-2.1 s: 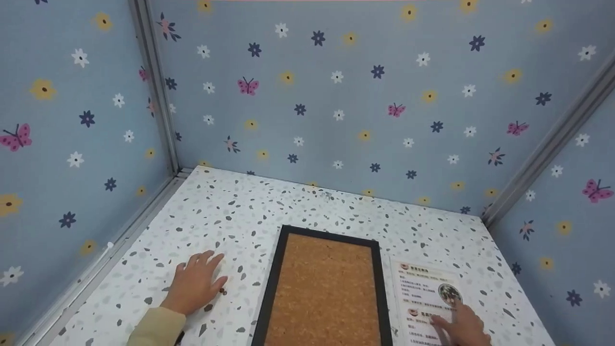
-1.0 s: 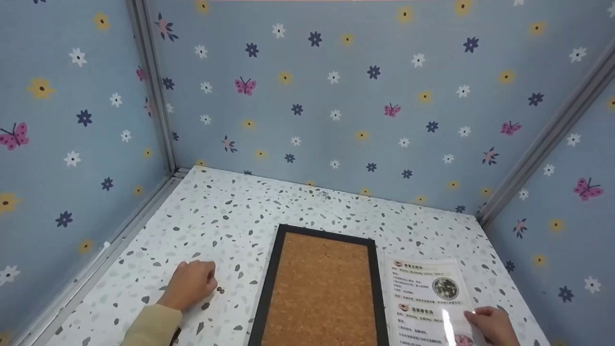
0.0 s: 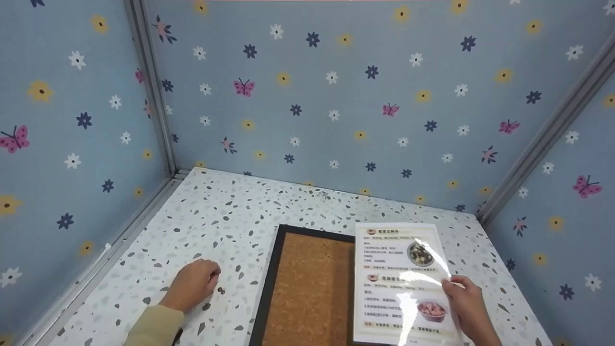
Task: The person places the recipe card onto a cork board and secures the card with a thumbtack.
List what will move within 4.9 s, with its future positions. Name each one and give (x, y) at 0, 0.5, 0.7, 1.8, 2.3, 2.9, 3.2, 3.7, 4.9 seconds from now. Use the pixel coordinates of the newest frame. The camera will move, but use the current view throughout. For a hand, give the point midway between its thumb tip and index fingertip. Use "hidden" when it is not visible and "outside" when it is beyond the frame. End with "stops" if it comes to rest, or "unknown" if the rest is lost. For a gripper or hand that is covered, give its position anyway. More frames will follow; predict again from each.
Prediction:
laminated recipe card: (404, 283) (346, 291) (335, 296) (327, 300) stops
small metal thumbtack: hidden hidden hidden (286, 261) (291, 282) (286, 309) (286, 315) hidden hidden
left hand: (212, 271) (215, 267) (215, 266) (280, 256) (285, 280) (281, 308) (281, 314) stops
right hand: (439, 275) (378, 281) (367, 285) (337, 287) stops

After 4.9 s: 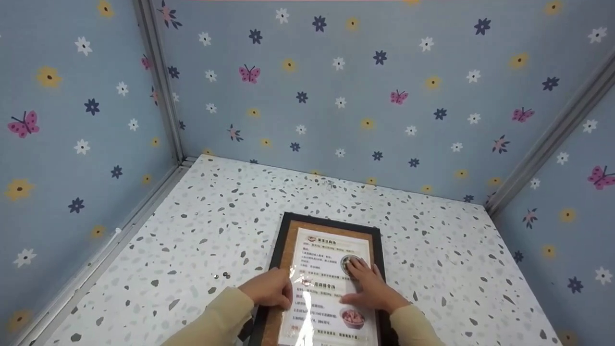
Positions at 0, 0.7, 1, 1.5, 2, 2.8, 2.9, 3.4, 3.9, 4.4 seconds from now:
small metal thumbtack: hidden hidden hidden hidden hidden hidden (221, 270) (263, 270) (288, 262) (300, 238)
left hand: (282, 302) (283, 303) (280, 298) (280, 299) (256, 273) (210, 272) (215, 269) (257, 267) (282, 260) (292, 235)

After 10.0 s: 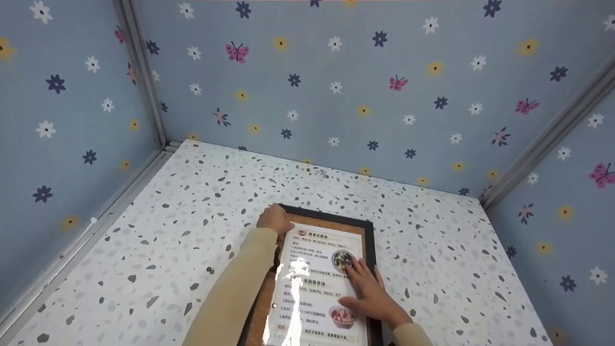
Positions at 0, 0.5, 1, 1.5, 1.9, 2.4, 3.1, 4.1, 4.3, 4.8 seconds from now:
small metal thumbtack: (210, 270) (210, 270) (210, 270) (210, 270) (210, 270) (210, 269) (210, 270) (320, 286) (336, 298) (348, 292)
left hand: (283, 221) (280, 217) (264, 237) (209, 255) (203, 263) (201, 265) (204, 263) (312, 284) (330, 294) (343, 292)

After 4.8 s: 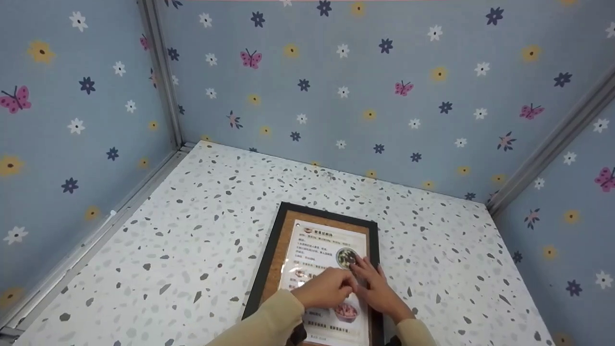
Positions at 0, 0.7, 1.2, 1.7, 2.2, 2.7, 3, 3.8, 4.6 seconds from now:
small metal thumbtack: (352, 287) (350, 292) (354, 295) (360, 306) hidden hidden hidden hidden hidden
left hand: (347, 286) (344, 292) (347, 294) (351, 304) (350, 306) (351, 306) (350, 305) (349, 305) (349, 296)

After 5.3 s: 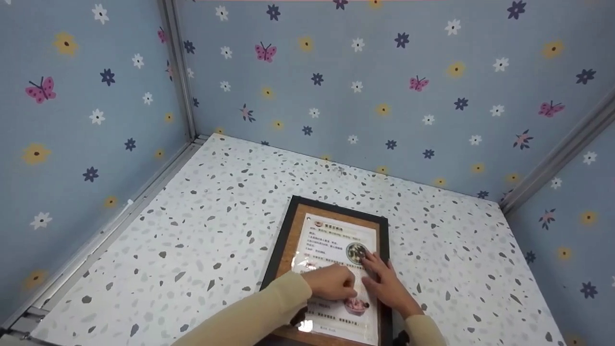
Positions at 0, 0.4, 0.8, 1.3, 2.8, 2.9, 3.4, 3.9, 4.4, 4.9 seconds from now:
small metal thumbtack: hidden hidden hidden (231, 255) (277, 222) (283, 221) (312, 225) (342, 222) (357, 225) (364, 228)
left hand: (344, 289) (299, 256) (247, 240) (226, 250) (272, 219) (278, 219) (307, 222) (337, 218) (353, 222) (357, 225)

